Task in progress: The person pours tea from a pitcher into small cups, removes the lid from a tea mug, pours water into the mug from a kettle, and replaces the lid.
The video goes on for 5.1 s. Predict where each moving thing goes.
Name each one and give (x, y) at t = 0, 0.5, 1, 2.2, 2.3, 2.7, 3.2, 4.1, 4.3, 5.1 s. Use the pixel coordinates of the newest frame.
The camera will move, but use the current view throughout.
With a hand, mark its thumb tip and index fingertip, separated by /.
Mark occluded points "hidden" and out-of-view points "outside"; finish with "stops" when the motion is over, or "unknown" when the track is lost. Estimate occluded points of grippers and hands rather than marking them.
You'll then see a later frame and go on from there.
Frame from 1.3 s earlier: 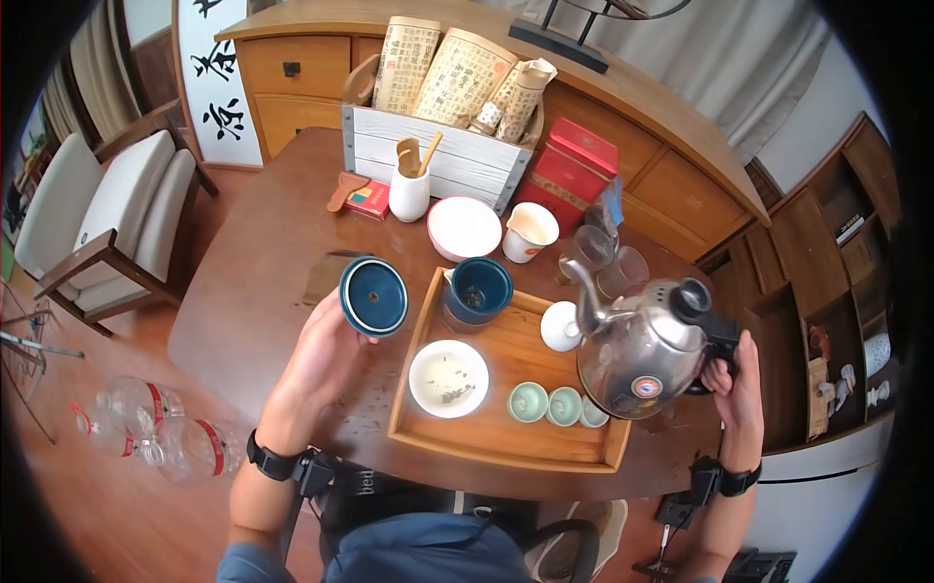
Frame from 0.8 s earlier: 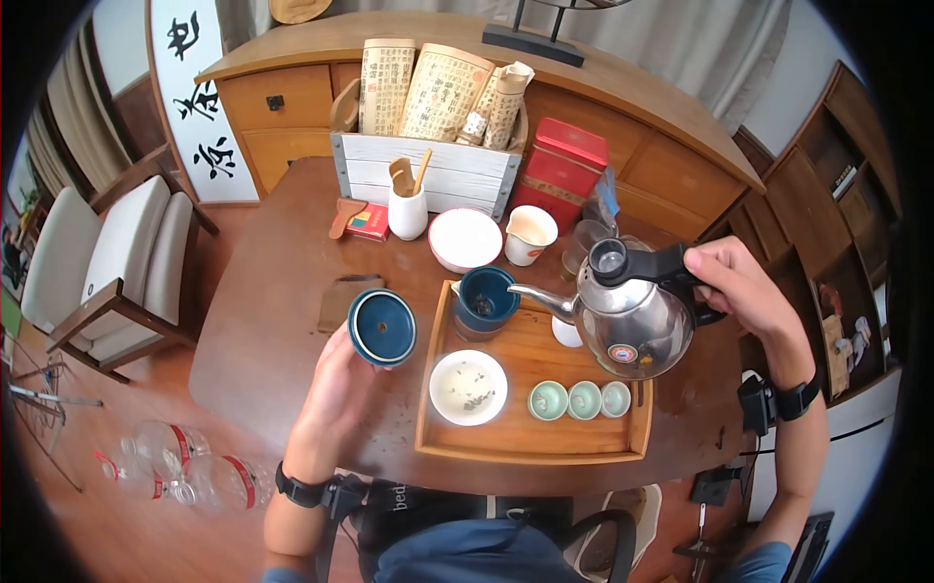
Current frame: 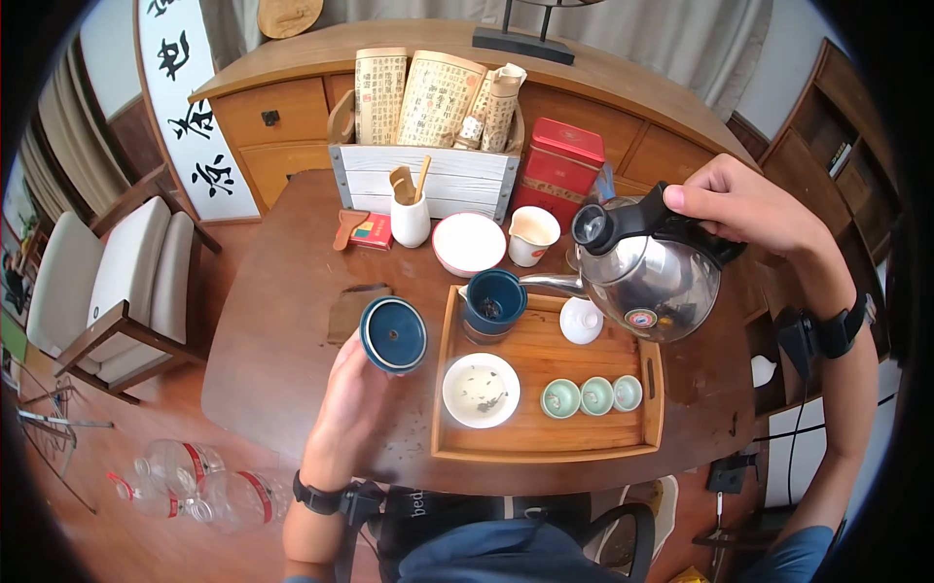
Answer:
steel gooseneck kettle: (651, 277) (645, 259) (627, 245) (737, 349) (741, 360) (723, 375) (706, 372) stops
blue ceramic mug lid with red knob: (394, 334) (394, 335) (397, 336) (492, 287) stops
left hand: (373, 329)/(392, 319) (373, 329)/(394, 318) (374, 331)/(396, 317) (494, 280)/(480, 275) (502, 286)/(491, 276) (507, 294)/(497, 283) (510, 292)/(499, 278) (441, 341)/(424, 347) (428, 360)/(412, 368) (430, 376)/(417, 386)
right hand: (661, 193)/(708, 243) (641, 185)/(704, 223) (591, 187)/(671, 204) (803, 357)/(782, 385) (797, 380)/(777, 403) (761, 403)/(741, 417) (743, 397)/(722, 411) (745, 399)/(752, 395) (737, 403)/(753, 394) (681, 458)/(698, 447)

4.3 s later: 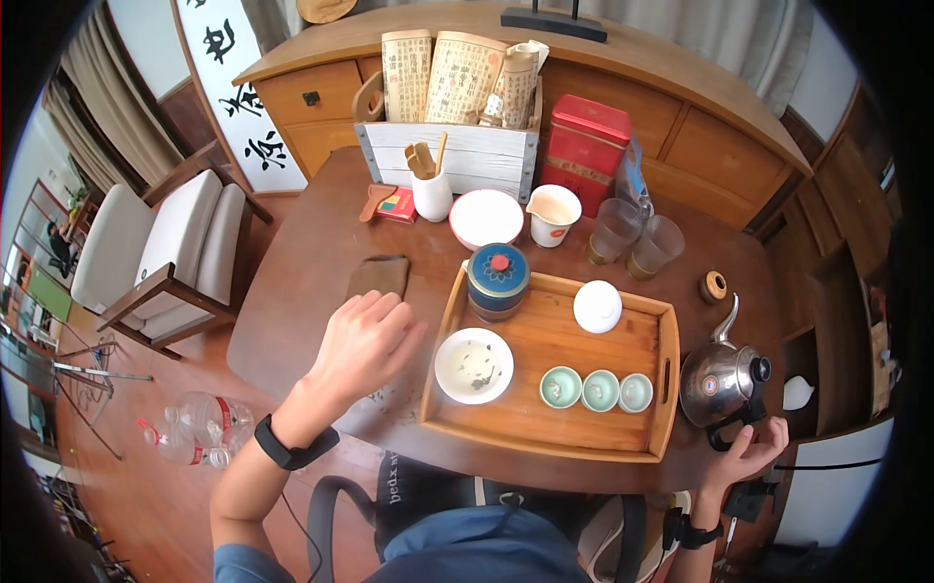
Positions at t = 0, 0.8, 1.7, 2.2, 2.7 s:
left hand: (416, 328)/(398, 333) (420, 344)/(405, 353) (406, 372)/(396, 375) (410, 366)/(400, 370) (441, 354)/(430, 357)
right hand: (753, 427)/(773, 419) (680, 477)/(700, 469) (628, 423)/(647, 384) (633, 427)/(656, 387) unknown

